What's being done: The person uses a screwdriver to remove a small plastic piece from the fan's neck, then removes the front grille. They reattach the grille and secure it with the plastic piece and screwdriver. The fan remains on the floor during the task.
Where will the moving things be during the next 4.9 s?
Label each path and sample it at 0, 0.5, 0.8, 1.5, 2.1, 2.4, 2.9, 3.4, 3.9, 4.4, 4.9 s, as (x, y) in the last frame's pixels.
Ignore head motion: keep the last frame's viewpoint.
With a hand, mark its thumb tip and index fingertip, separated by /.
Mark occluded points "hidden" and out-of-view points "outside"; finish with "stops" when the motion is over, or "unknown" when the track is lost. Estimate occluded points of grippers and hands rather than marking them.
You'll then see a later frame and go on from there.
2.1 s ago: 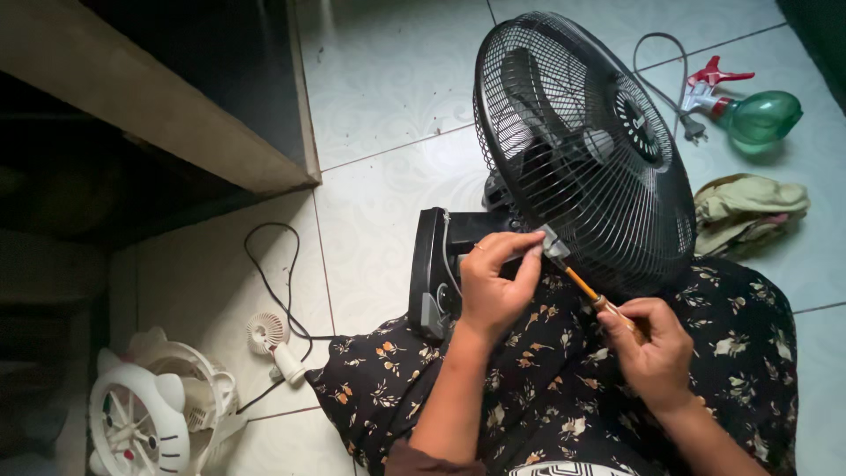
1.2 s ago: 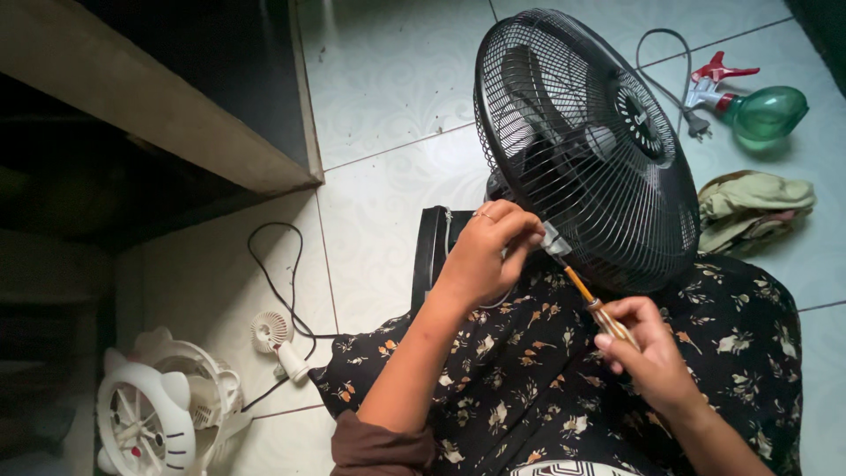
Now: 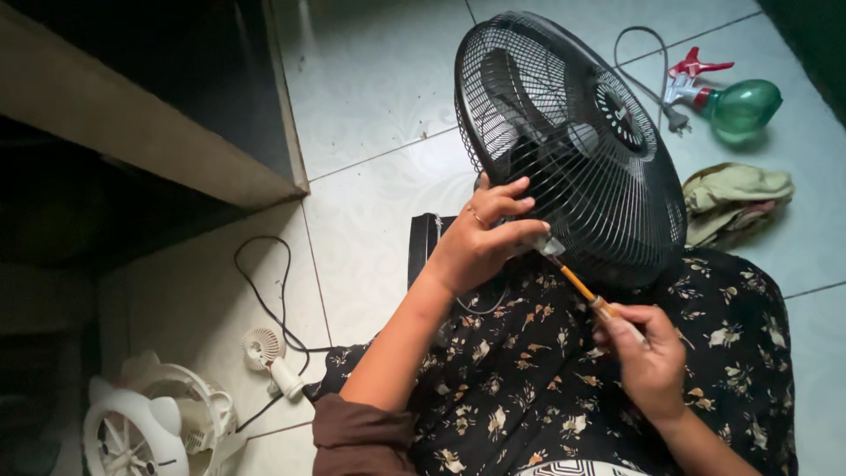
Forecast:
orange screwdriver: (600, 305) (587, 308) (587, 307) (630, 345) (604, 272) (574, 220) (485, 127) (474, 131) (471, 127) (468, 130) (477, 147)
black electric fan: (535, 178) (532, 177) (528, 177) (528, 174) (527, 162) (502, 141) (490, 103) (477, 96) (482, 95) (478, 92) (475, 96)
round black front grille: (598, 140) (598, 140) (598, 140) (598, 140) (575, 118) (550, 101) (522, 60) (514, 56) (521, 55) (515, 54) (512, 57)
black plastic rim band: (482, 159) (482, 159) (482, 159) (482, 159) (463, 136) (497, 163) (454, 129) (453, 127) stops
small gray plastic clip: (550, 245) (549, 243) (546, 244) (545, 248) (519, 199) (463, 137) (402, 102) (410, 99) (417, 96) stops
left hand: (530, 241)/(542, 230) (525, 256)/(539, 224) (536, 255)/(541, 225) (538, 257)/(541, 229) (526, 213)/(491, 193) (462, 149)/(435, 134) (402, 114)/(379, 87) (409, 111)/(386, 95) (416, 110)/(401, 105) (421, 109)/(403, 94) (424, 114)/(405, 95)
right hand: (611, 325)/(614, 313) (598, 315)/(588, 327) (600, 311)/(589, 326) (632, 331)/(625, 359) (610, 297)/(634, 281) (581, 240)/(603, 230) (500, 147)/(512, 134) (492, 153)/(504, 137) (487, 152)/(490, 136) (490, 156)/(484, 153) (496, 179)/(488, 178)

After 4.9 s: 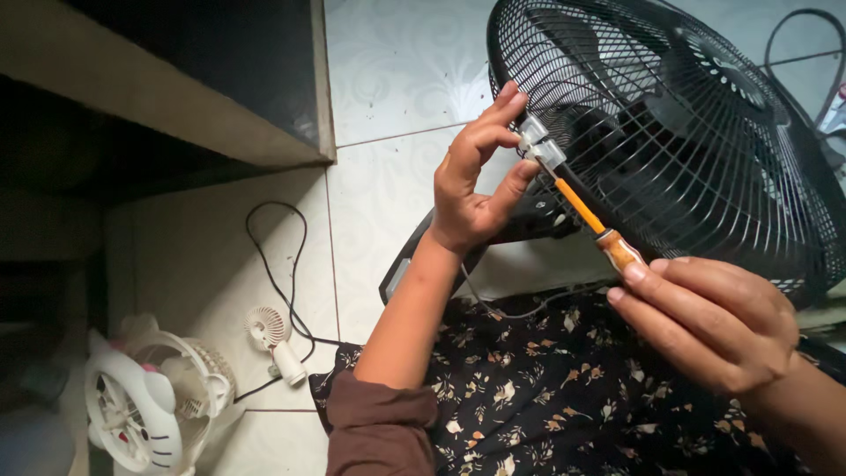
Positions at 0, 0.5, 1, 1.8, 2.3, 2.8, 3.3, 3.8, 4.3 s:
orange screwdriver: (608, 238) (635, 250) (674, 281) (678, 322) (667, 322) (686, 329) (663, 301) (671, 324) (673, 315)
black electric fan: (619, 161) (636, 163) (643, 186) (652, 205) (657, 207) (657, 212) (658, 215) (656, 221) (662, 222)
round black front grille: (690, 116) (711, 118) (726, 140) (743, 172) (755, 174) (755, 176) (761, 179) (773, 192) (773, 192)
black plastic rim band: (584, 196) (605, 201) (573, 146) (588, 175) (588, 172) (589, 178) (588, 172) (594, 181) (594, 181)
small gray plastic clip: (541, 143) (561, 148) (603, 183) (616, 226) (615, 222) (616, 223) (617, 213) (616, 222) (624, 223)
left hand: (536, 165)/(516, 136) (553, 169)/(533, 145) (613, 226)/(579, 178) (631, 256)/(597, 221) (639, 259)/(594, 219) (648, 260)/(599, 220) (649, 257)/(594, 210) (653, 263)/(595, 216) (650, 266)/(601, 219)
right hand: (626, 289)/(617, 290) (656, 283)/(688, 276) (732, 298)/(714, 299) (752, 346)/(692, 343) (721, 398)/(743, 378) (717, 425)/(784, 387) (740, 353)/(702, 344) (693, 392)/(731, 378) (770, 373)/(714, 367)

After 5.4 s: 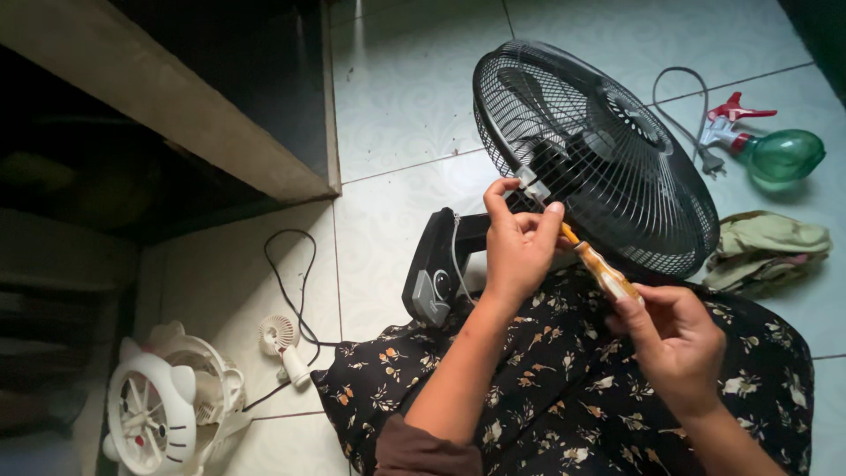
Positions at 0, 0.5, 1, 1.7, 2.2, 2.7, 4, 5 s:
orange screwdriver: (588, 254) (601, 254) (587, 253) (592, 254) (588, 254) (600, 252) (590, 253) (608, 251)
right hand: (627, 304)/(633, 291) (623, 326)/(671, 288) (645, 282)/(616, 287) (650, 284)/(620, 282) (613, 309)/(633, 294) (658, 275)/(632, 282) (608, 322)/(646, 288) (632, 298)/(642, 291)

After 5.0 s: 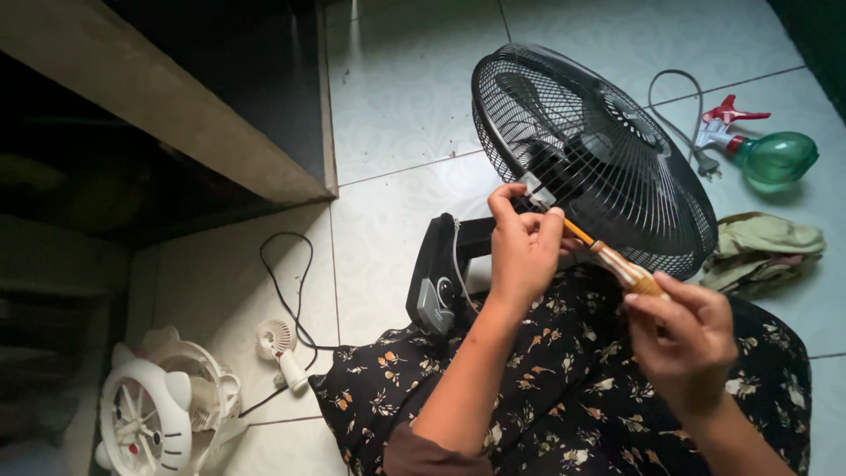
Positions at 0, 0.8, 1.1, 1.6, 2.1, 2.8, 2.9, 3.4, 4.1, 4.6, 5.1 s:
orange screwdriver: (604, 251) (609, 243) (694, 289) (770, 287) hidden hidden hidden hidden hidden hidden hidden
black electric fan: (558, 185) (489, 177) stops
black plastic rim band: (502, 153) (615, 42) (618, 47) (650, 124) (667, 217) (661, 230) (662, 233) (666, 246) (647, 183) (628, 177) (632, 188)
small gray plastic clip: (537, 190) (472, 198) (488, 219) (515, 284) (537, 344) (542, 358) (545, 359) (539, 372) (505, 363) (499, 359) (515, 358)
left hand: (556, 206)/(528, 188) (468, 196)/(449, 183) (489, 224)/(463, 203) (520, 300)/(486, 271) (538, 363)/(514, 329) (516, 356)/(524, 345) (518, 357)/(527, 349) (510, 362)/(518, 361) (474, 341)/(501, 343) (470, 343)/(491, 346) (482, 357)/(484, 349)
right hand: (628, 298)/(638, 290) (633, 279)/(649, 270) (717, 315)/(711, 295) (789, 288)/(790, 281) unknown

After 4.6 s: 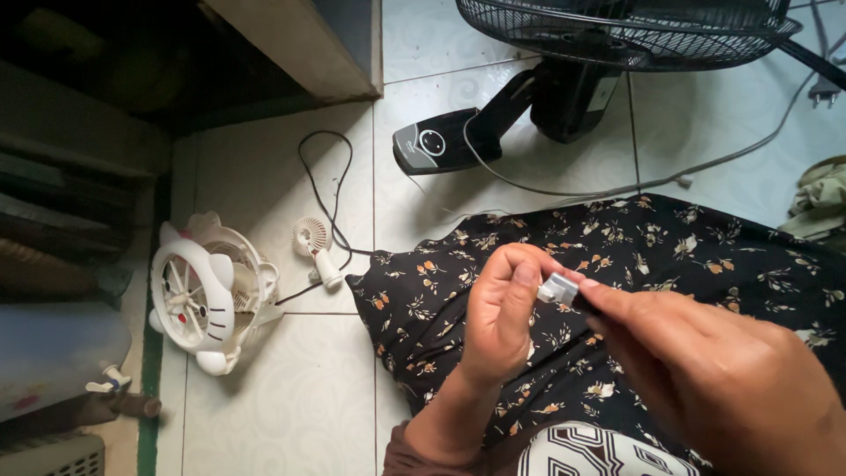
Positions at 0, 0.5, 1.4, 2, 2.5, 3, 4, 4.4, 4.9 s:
round black front grille: (621, 11) (621, 11) (621, 11) (621, 11) (621, 11) (621, 11) (709, 54) (733, 87) (755, 101)
black plastic rim band: (816, 63) (814, 85) (832, 150) (835, 157) outside outside outside outside outside
small gray plastic clip: (558, 288) (576, 291) (607, 309) (592, 294) (680, 252) hidden hidden hidden hidden
left hand: (527, 268)/(548, 275) (539, 284)/(542, 276) (571, 300)/(553, 272) (571, 294)/(546, 259) (538, 221)/(532, 194) outside (594, 63)/(527, 15) (640, 102)/(572, 30) (762, 106)/(697, 81)
right hand: (604, 333)/(594, 286) (620, 336)/(610, 287) (612, 348)/(637, 285) (610, 317)/(602, 287) (700, 277)/(698, 247) (740, 250)/(731, 209) (792, 278)/(787, 248) (812, 315)/(803, 294) (731, 376)/(715, 356)

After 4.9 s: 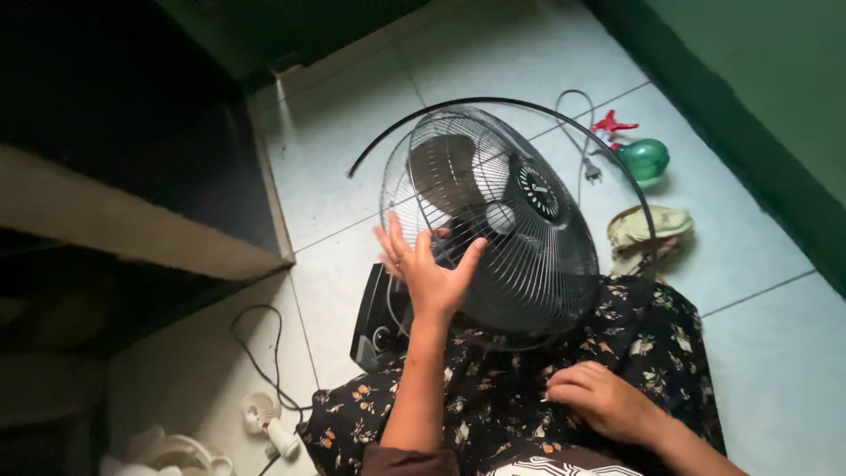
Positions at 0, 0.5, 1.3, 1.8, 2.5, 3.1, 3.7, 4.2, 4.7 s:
round black front grille: (505, 218) (595, 180) outside outside (766, 281) stops
black plastic rim band: (575, 126) (566, 128) (566, 128) (566, 128) (566, 128) (566, 128) (507, 118) (495, 120) (483, 106)
left hand: (482, 244)/(447, 237) (578, 168)/(566, 149) outside outside (596, 192)/(591, 172) (376, 301)/(355, 293) (345, 206)/(331, 197) (346, 190)/(333, 173) (321, 155)/(283, 136)
right hand: (570, 404)/(552, 396) (580, 409)/(555, 399) (559, 392)/(543, 375) (580, 379)/(560, 359) (581, 409)/(561, 390) (591, 425)/(574, 411) (566, 249)/(561, 239) (600, 173)/(604, 176) (585, 153)/(587, 148)

